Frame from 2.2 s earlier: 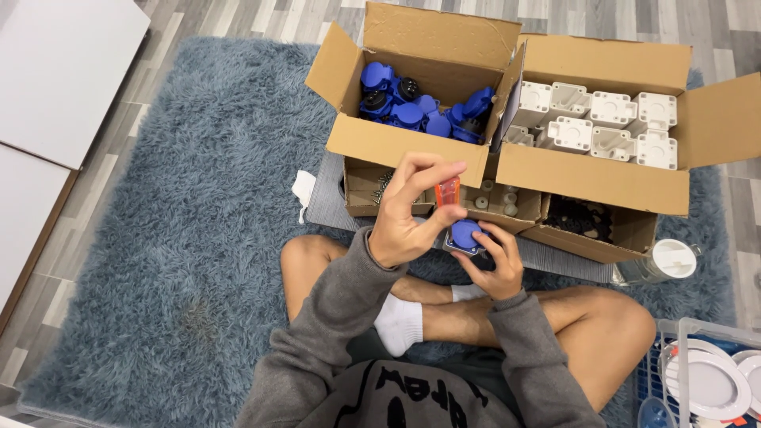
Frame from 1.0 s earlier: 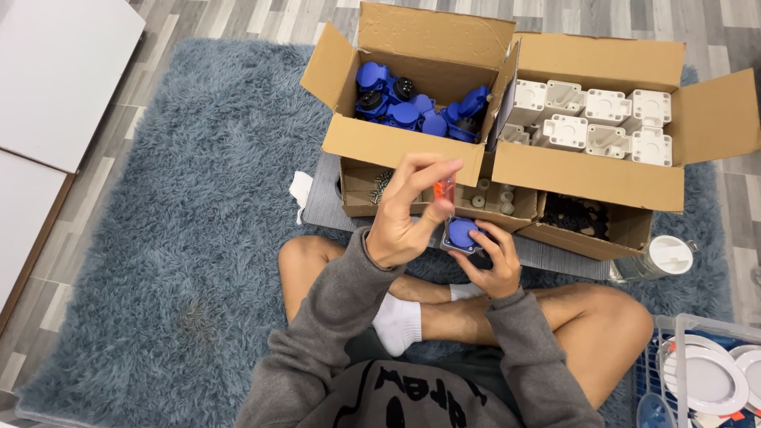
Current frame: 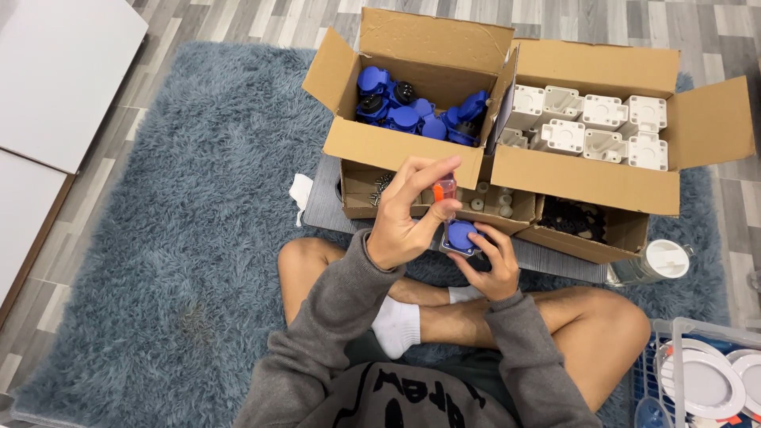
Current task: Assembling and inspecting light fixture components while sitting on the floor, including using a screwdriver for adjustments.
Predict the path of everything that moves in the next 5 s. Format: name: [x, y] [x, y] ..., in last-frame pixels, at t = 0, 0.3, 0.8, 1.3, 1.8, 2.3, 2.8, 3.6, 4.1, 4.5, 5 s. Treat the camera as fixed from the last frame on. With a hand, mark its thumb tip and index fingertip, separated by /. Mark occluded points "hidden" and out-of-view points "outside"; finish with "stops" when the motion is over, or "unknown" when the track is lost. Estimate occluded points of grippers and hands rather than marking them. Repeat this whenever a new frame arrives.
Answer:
orange-handled screwdriver: [445, 194] [447, 194] [444, 194] [447, 197] [442, 191] [446, 191] [444, 198] [409, 189] [380, 184] [383, 186] [345, 215]
left hand: [459, 204]/[457, 158] [453, 205]/[462, 162] [464, 210]/[456, 159] [456, 209]/[459, 162] [460, 204]/[453, 160] [454, 199]/[453, 155] [444, 201]/[448, 157] [416, 202]/[384, 150] [392, 187]/[356, 169] [394, 187]/[367, 170] [352, 219]/[291, 217]

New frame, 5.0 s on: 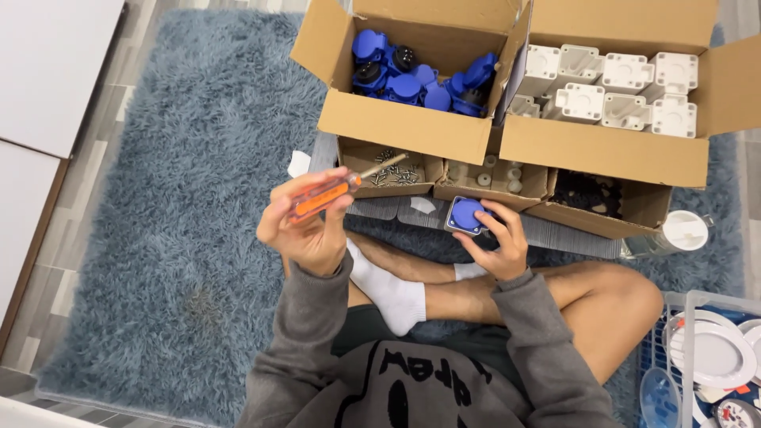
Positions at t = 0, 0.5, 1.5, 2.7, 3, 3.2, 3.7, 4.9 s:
orange-handled screwdriver: [339, 188] [347, 249] [356, 240] [401, 165] [418, 169] [445, 175] [455, 179] [459, 182]
left hand: [347, 192]/[280, 194] [347, 261]/[271, 236] [357, 249]/[285, 217] [421, 185]/[381, 139] [436, 188]/[407, 141] [463, 205]/[446, 137] [446, 162]/[477, 136] [444, 163]/[482, 141]
right hand: [458, 228]/[476, 211] [463, 251]/[469, 224] [464, 250]/[465, 242] [456, 240]/[463, 246] [455, 239]/[462, 246] [453, 239]/[457, 240] stops

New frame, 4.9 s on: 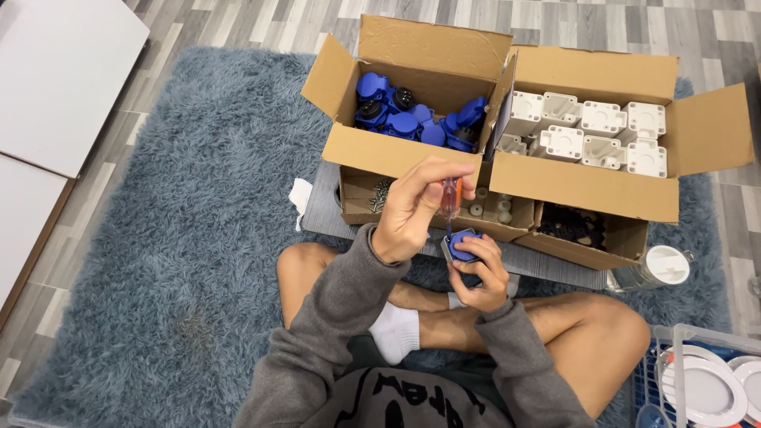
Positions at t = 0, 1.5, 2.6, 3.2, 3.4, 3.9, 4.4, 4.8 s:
left hand: [439, 182]/[473, 164] [469, 199]/[477, 159] [455, 188]/[480, 161] [473, 201]/[475, 158] [451, 184]/[477, 158] stops

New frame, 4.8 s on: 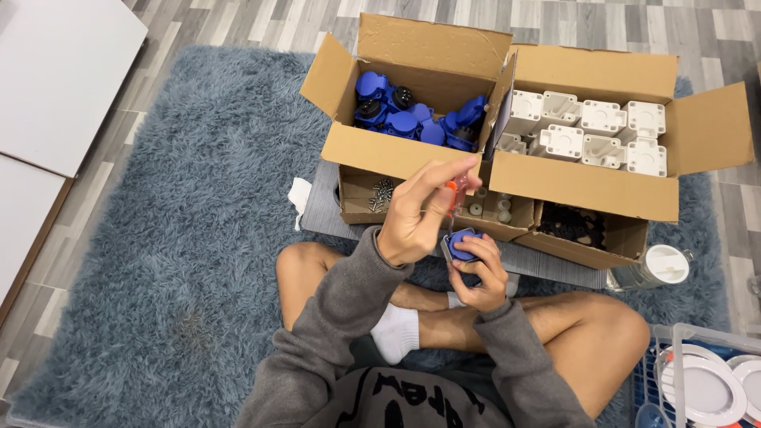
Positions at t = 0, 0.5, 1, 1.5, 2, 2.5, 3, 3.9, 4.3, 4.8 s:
left hand: [452, 189]/[477, 159] [470, 199]/[480, 161] [457, 189]/[478, 160] [448, 187]/[473, 156] [455, 190]/[476, 160] [462, 196]/[471, 156] [468, 197]/[467, 157] [463, 197]/[464, 155] [462, 196]/[461, 155] [451, 190]/[467, 154]

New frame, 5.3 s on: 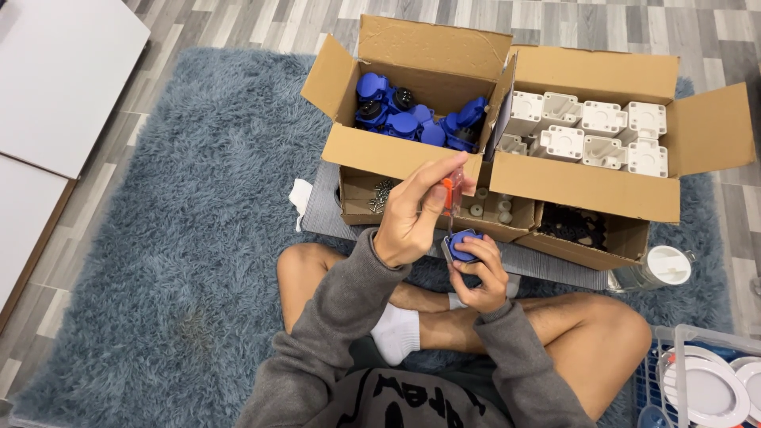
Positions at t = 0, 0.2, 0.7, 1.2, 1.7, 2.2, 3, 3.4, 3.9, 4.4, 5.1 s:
orange-handled screwdriver: [452, 195] [449, 187] [449, 192] [444, 295] [428, 290] [423, 283] [413, 270] stops
white socket box with blue cap: [463, 247] [463, 246] [462, 246] [460, 247] [456, 253] [460, 261] [412, 313] [419, 334] [418, 341] [422, 341] [423, 337]
left hand: [446, 189]/[468, 156] [463, 199]/[456, 152] [463, 204]/[453, 149] [449, 303]/[464, 279] [428, 292]/[443, 289] [431, 280]/[439, 270] [408, 324]/[409, 286] [413, 364]/[411, 317] [404, 361]/[411, 315] [405, 370]/[409, 317] [409, 360]/[413, 318]
right hand: [449, 262]/[454, 264] [448, 263]/[453, 264] [448, 263]/[453, 264] [447, 272]/[450, 263] [443, 267]/[456, 250] [449, 272]/[477, 248] [420, 348]/[441, 291] [429, 351]/[431, 313] [423, 369]/[427, 324] [428, 347]/[430, 313] [437, 345]/[441, 303]

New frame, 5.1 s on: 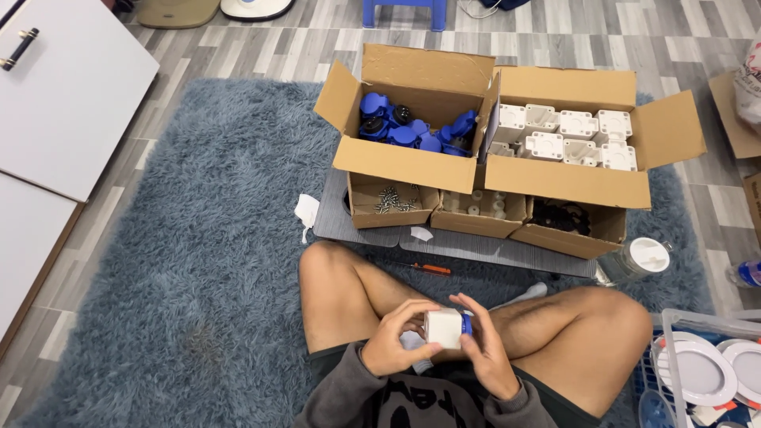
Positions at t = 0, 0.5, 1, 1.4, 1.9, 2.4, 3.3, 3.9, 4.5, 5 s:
left hand: [437, 349]/[438, 309] [442, 352]/[437, 297] [432, 333]/[443, 307] [443, 356]/[446, 311] [433, 330]/[440, 298] [442, 352]/[443, 312] [443, 352]/[442, 305] [433, 333]/[436, 291] [441, 351]/[443, 311] [432, 334]/[439, 301]
right hand: [460, 337]/[460, 297] [456, 342]/[462, 299] [447, 354]/[445, 325] [466, 327]/[457, 302] [453, 353]/[450, 319] [464, 329]/[453, 302] [467, 332]/[461, 297] [452, 353]/[456, 306] [461, 334]/[458, 301] [450, 353]/[451, 314]

